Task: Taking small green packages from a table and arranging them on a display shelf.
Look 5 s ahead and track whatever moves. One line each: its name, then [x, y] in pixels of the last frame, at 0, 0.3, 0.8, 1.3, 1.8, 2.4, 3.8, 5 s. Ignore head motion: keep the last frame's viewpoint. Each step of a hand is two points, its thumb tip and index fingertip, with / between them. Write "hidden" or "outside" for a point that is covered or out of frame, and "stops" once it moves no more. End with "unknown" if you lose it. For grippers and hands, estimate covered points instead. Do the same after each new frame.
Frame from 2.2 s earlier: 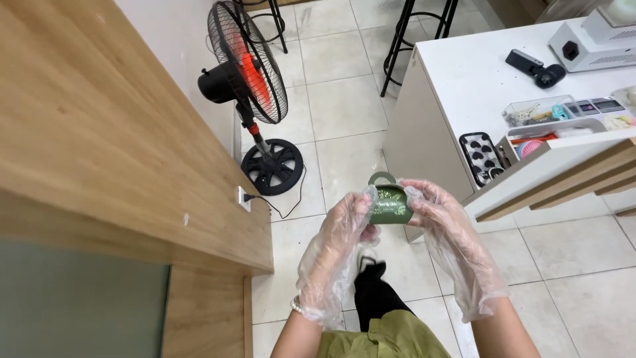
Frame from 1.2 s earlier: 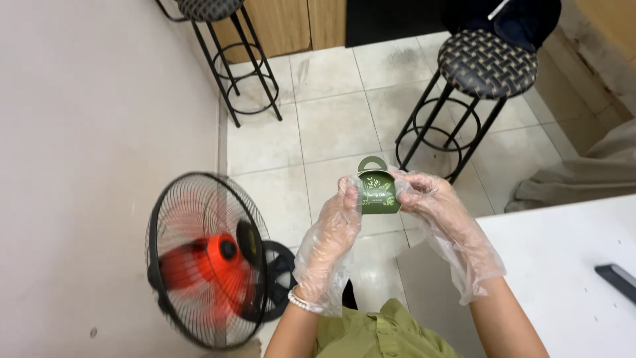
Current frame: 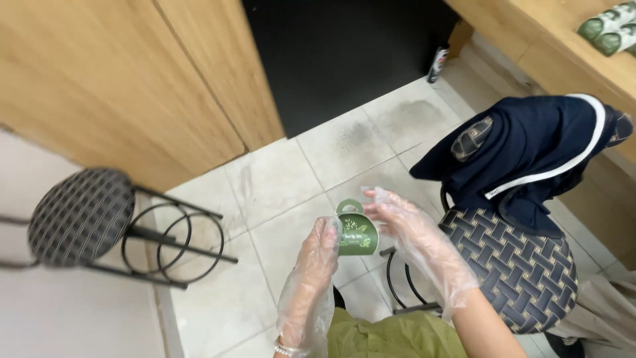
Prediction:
small green and white gift box: [356, 232] [356, 129] [419, 57] [513, 28] [594, 17] outside outside outside
left hand: [333, 224]/[342, 225] [344, 130]/[346, 137] [408, 60]/[412, 60] [495, 32]/[496, 32] [564, 8]/[561, 15] [619, 0]/[617, 9] outside [560, 18]/[541, 30]
right hand: [377, 205]/[363, 195] [362, 116]/[363, 127] [423, 60]/[423, 64] [510, 43]/[511, 46] [589, 35]/[593, 35] outside outside outside

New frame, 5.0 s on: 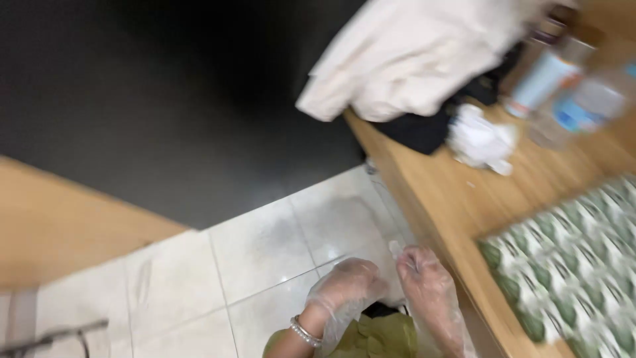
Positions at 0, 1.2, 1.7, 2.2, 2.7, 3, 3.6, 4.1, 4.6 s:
left hand: [385, 287]/[368, 287] outside outside outside unknown
right hand: [400, 263]/[403, 255] outside outside outside unknown

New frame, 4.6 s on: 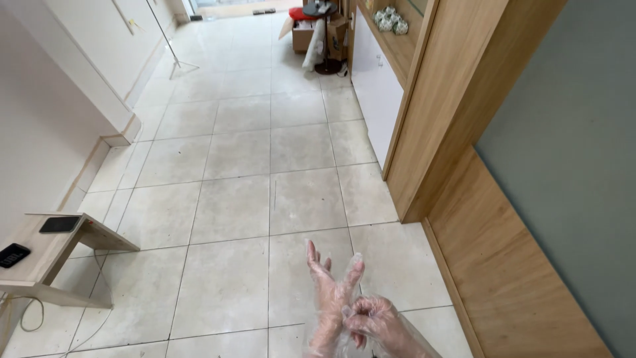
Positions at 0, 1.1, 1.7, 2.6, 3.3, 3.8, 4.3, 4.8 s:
small green and white gift box: [386, 25] [386, 25] [386, 25] [383, 24] [366, 12] [339, 36] [308, 55] [330, 93]
left hand: [361, 268]/[308, 247] [332, 68]/[332, 74] [342, 27]/[342, 31] outside/[362, 4] [366, 11]/[381, 20] [343, 24]/[347, 41] [315, 35]/[314, 54] [338, 75]/[338, 98]
right hand: [350, 324]/[354, 327] [354, 82]/[353, 87] [370, 38]/[369, 42] [385, 15]/[386, 16] outside/[372, 3] [343, 17]/[343, 21] [310, 39]/[312, 44] [323, 67]/[328, 83]

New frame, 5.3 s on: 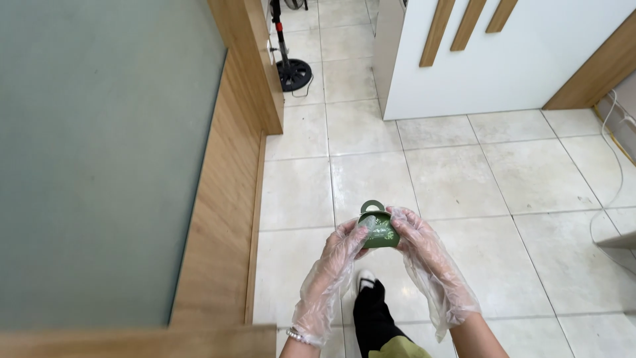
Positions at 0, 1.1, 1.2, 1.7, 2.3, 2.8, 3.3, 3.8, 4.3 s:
small green and white gift box: [378, 227] outside outside outside outside outside outside outside outside
left hand: [362, 226]/[362, 222] outside outside outside outside outside outside outside outside
right hand: [395, 218]/[387, 209] outside outside outside outside outside outside outside outside

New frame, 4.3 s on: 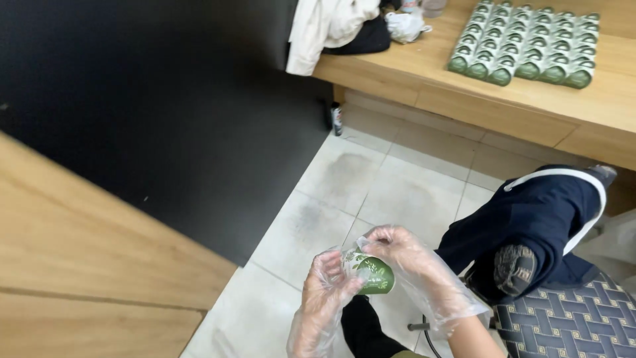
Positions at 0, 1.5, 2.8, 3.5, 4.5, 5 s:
small green and white gift box: [371, 272] [530, 69] [539, 57] [537, 43] hidden hidden
left hand: [358, 283]/[338, 252] [510, 70]/[505, 82] [562, 62]/[559, 70] [531, 54]/[525, 61] [357, 111]/[349, 116] [293, 220]/[282, 240]
right hand: [364, 248]/[364, 250] [541, 73]/[540, 68] [538, 72]/[536, 67] [534, 48]/[531, 40] [354, 101]/[341, 98] [262, 203]/[247, 210]

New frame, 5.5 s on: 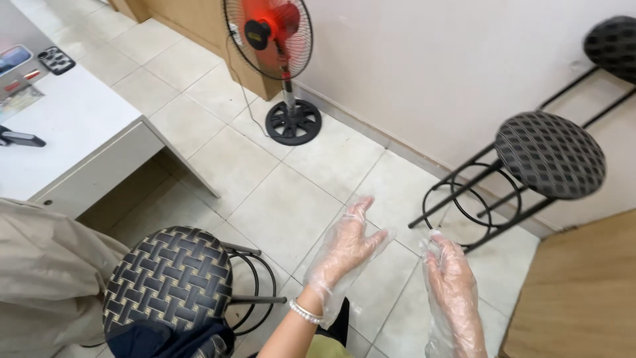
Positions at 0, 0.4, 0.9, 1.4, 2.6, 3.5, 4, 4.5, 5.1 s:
left hand: [384, 239]/[368, 204] [306, 133]/[278, 112] [244, 47]/[210, 43] [164, 38]/[139, 37] outside outside outside outside outside
right hand: [429, 261]/[436, 242] [338, 137]/[341, 124] [260, 40]/[257, 32] [188, 18]/[183, 13] outside outside outside outside outside

